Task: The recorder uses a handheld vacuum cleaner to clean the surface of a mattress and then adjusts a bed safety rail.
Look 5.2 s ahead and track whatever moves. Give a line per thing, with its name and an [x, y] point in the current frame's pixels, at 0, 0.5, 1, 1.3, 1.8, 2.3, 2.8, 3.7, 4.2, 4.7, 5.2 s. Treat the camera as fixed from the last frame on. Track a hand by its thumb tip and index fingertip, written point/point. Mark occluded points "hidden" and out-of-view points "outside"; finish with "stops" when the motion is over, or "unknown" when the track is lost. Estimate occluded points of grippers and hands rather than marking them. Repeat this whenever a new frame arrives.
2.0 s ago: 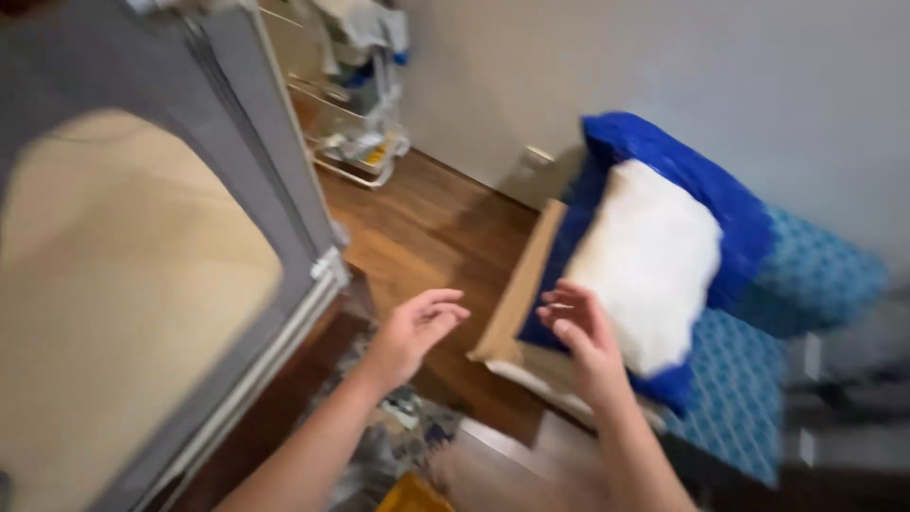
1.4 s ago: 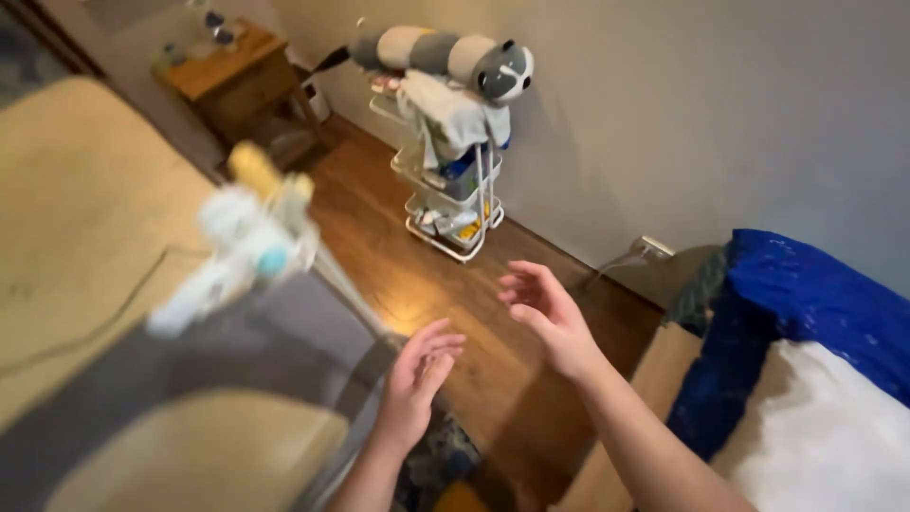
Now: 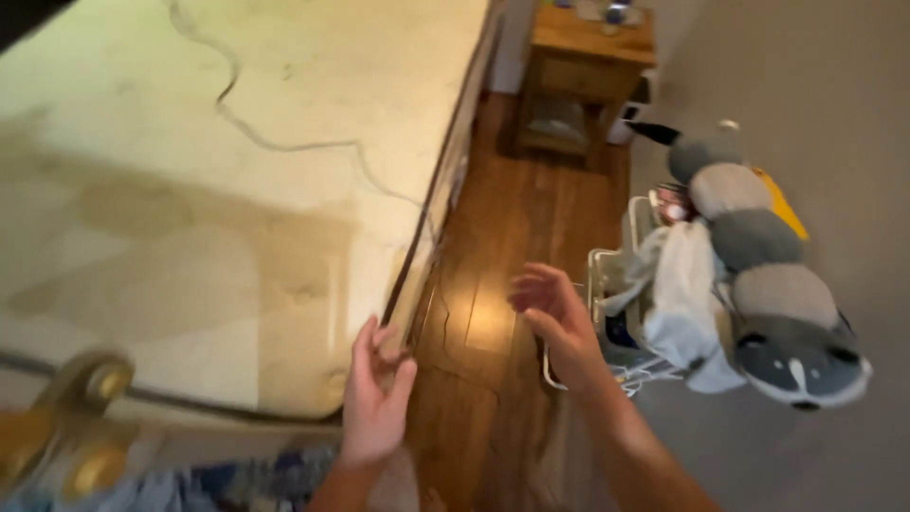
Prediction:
gray mesh bed safety rail: [100, 448] [100, 448] [100, 448] [100, 448] [48, 331] outside outside outside outside outside outside
left hand: [408, 364]/[373, 319] [316, 365]/[266, 346] [296, 384]/[247, 385] [278, 360]/[237, 357] [260, 322]/[209, 327] [250, 329]/[210, 334] [229, 340]/[199, 338] [187, 331]/[149, 325] [203, 349]/[142, 349] [206, 412]/[138, 413] [236, 484]/[176, 492]
right hand: [527, 311]/[526, 267] [379, 296]/[363, 259] [326, 352]/[301, 324] [308, 335]/[288, 307] [138, 297]/[134, 249] [74, 296]/[94, 263] [58, 301]/[66, 265] outside outside [190, 346]/[171, 275] [274, 381]/[233, 334]

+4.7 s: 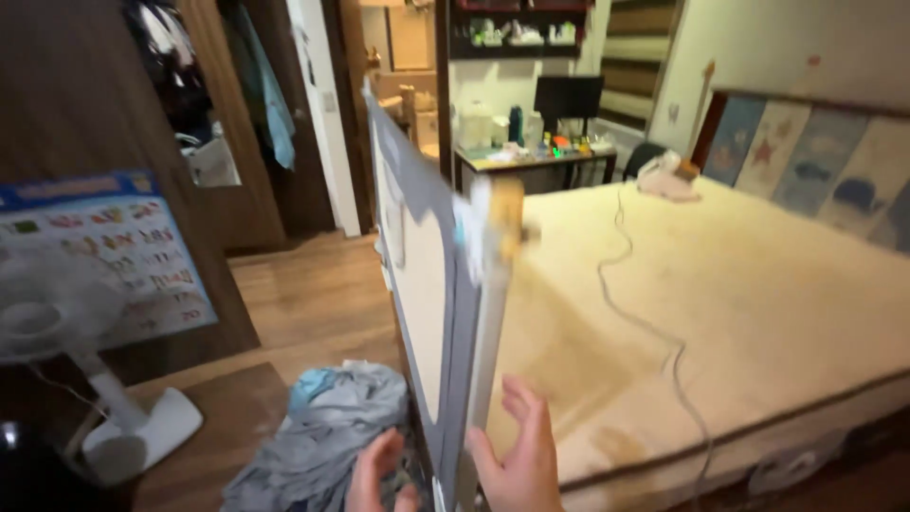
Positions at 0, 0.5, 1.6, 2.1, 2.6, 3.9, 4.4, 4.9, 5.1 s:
left hand: [404, 486]/[386, 438] outside/[344, 511] [32, 390]/[7, 355] outside [61, 213]/[73, 190] [317, 125]/[327, 117] [407, 129]/[416, 125] [486, 142]/[495, 141] [516, 164]/[523, 165]
right hand: [474, 430]/[513, 381] outside/[520, 449] [159, 275]/[172, 234] [135, 227]/[147, 200] [156, 199]/[174, 183] [321, 140]/[334, 134] [404, 134]/[415, 130] [472, 150]/[481, 150] [502, 163]/[510, 164]

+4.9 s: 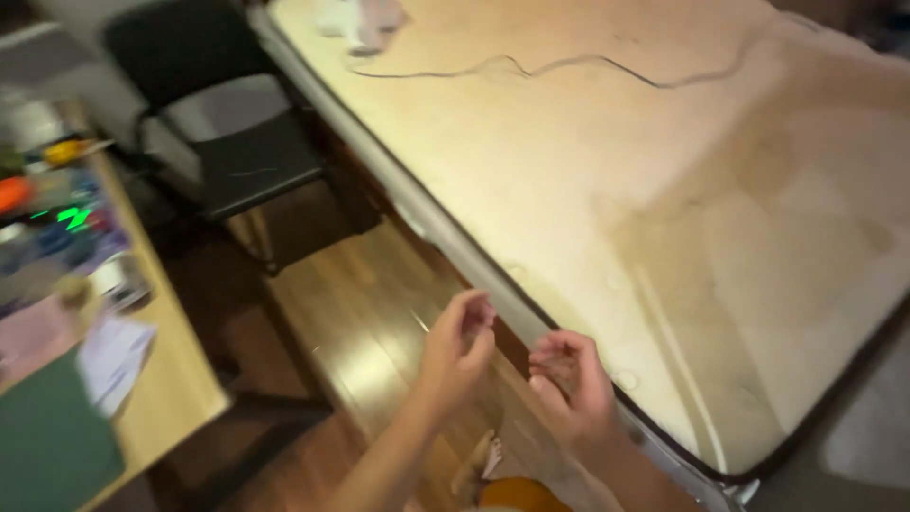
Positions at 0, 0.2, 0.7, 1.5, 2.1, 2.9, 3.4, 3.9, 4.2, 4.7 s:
cream mattress with brown trim: [640, 185] [640, 185] [640, 185] [560, 159] [563, 167] [567, 184] [566, 178] [559, 175] [563, 174] [566, 170]
left hand: [488, 333]/[489, 298] [496, 246]/[501, 226] [502, 214]/[501, 221] [518, 196]/[514, 213] [500, 183]/[498, 212] [467, 196]/[466, 216] [458, 194]/[455, 213] stops
right hand: [536, 380]/[548, 339] [529, 281]/[545, 253] [582, 247]/[581, 254] [618, 289]/[607, 301] [606, 297]/[596, 291] [569, 303]/[561, 311] [562, 296]/[550, 307] [561, 299]/[551, 312] [557, 301]/[549, 314] [565, 299]/[555, 312]

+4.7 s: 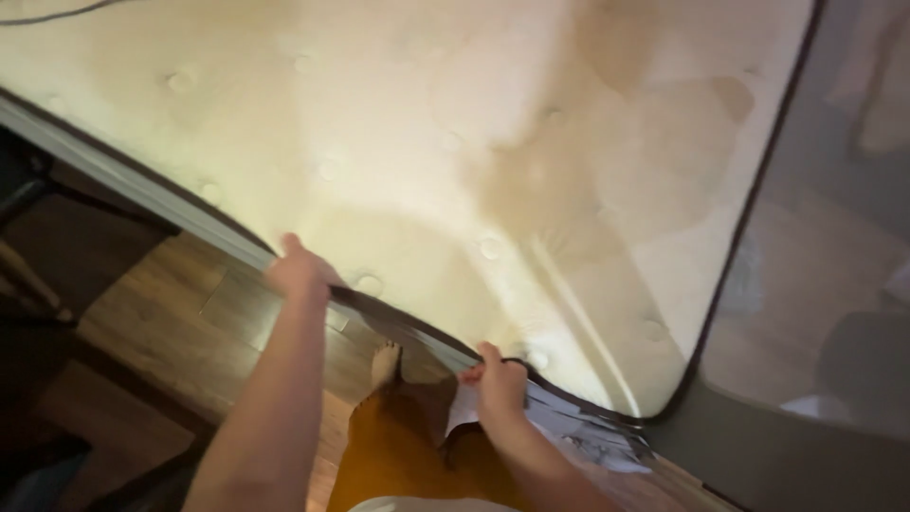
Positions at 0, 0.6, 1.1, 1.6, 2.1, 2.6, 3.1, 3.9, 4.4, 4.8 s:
cream mattress with brown trim: [441, 164] outside stops
left hand: [289, 232]/[298, 249] [258, 255]/[238, 269] outside outside outside outside outside outside outside outside
right hand: [484, 345]/[476, 368] [409, 327]/[406, 351] [150, 239]/[159, 263] outside outside outside outside outside outside outside

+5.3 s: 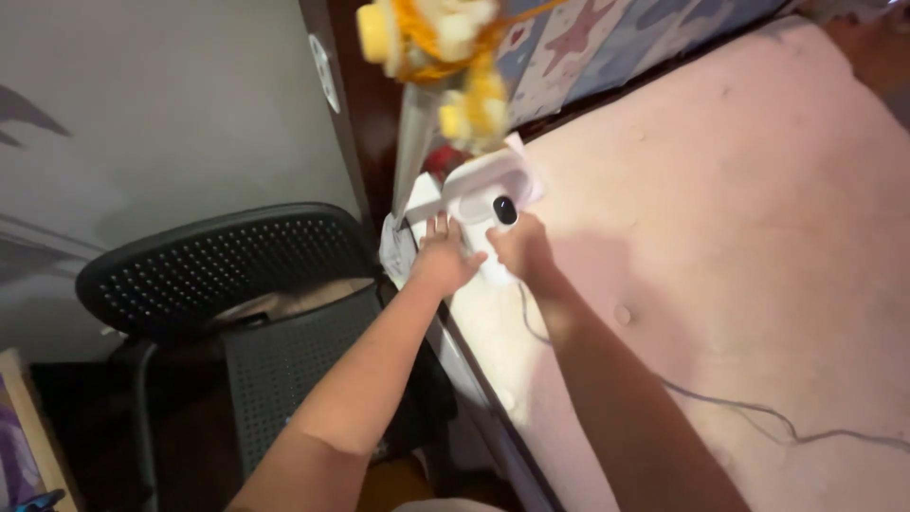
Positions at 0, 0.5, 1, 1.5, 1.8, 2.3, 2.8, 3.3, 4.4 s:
white handheld vacuum cleaner: [483, 196] [516, 245] [546, 285] [536, 232] [520, 193] [509, 177] [512, 169] [514, 170] [592, 134]
left hand: [483, 257]/[449, 217] [513, 310]/[476, 264] [533, 353]/[498, 300] [506, 305]/[488, 267] [502, 288]/[491, 246] [497, 216]/[487, 206] [491, 192]/[474, 185] [490, 188]/[476, 184] [564, 156]/[551, 150]
right hand: [491, 232]/[497, 239] [529, 294]/[531, 297] [545, 342]/[553, 331] [514, 279]/[519, 290] [480, 238]/[478, 252] [522, 228]/[563, 179] [493, 211]/[541, 148] [499, 210]/[536, 145] [565, 179]/[615, 121]

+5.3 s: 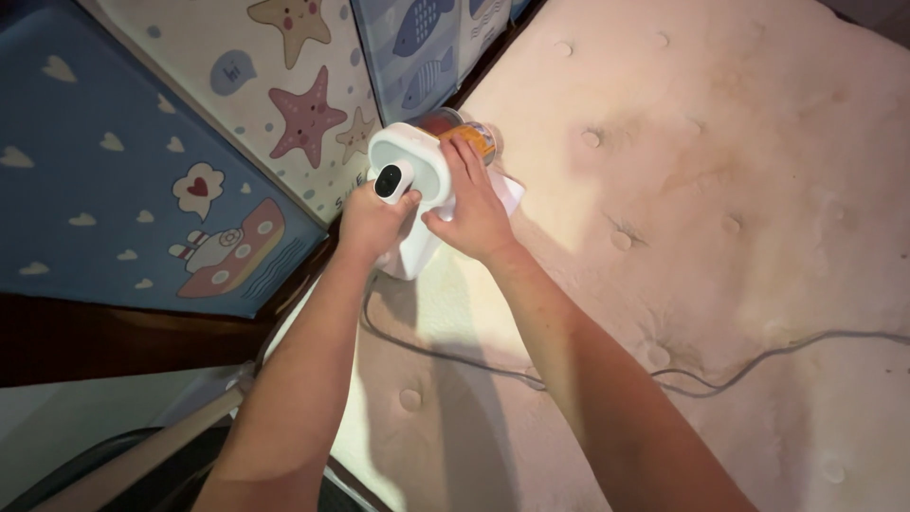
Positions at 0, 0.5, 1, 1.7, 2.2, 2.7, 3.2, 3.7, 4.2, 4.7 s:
white handheld vacuum cleaner: [427, 178] [458, 169] [469, 168] [487, 126] [498, 109] [519, 80] [534, 63] [524, 46] [477, 121] [452, 179]
left hand: [416, 196]/[406, 194] [459, 192]/[448, 185] [470, 187]/[457, 185] [488, 145]/[474, 143] [501, 126]/[488, 129] [522, 98]/[505, 97] [530, 85]/[512, 86] [520, 66]/[504, 70] [472, 141]/[455, 143] [444, 200]/[429, 197]
right hand: [427, 218]/[445, 140] [466, 216]/[497, 141] [475, 211]/[506, 138] [492, 168]/[525, 98] [504, 149]/[534, 80] [525, 151]/[568, 90] [517, 210]/[536, 176] [514, 199]/[528, 167] [515, 252]/[522, 231] [467, 310]/[474, 286]

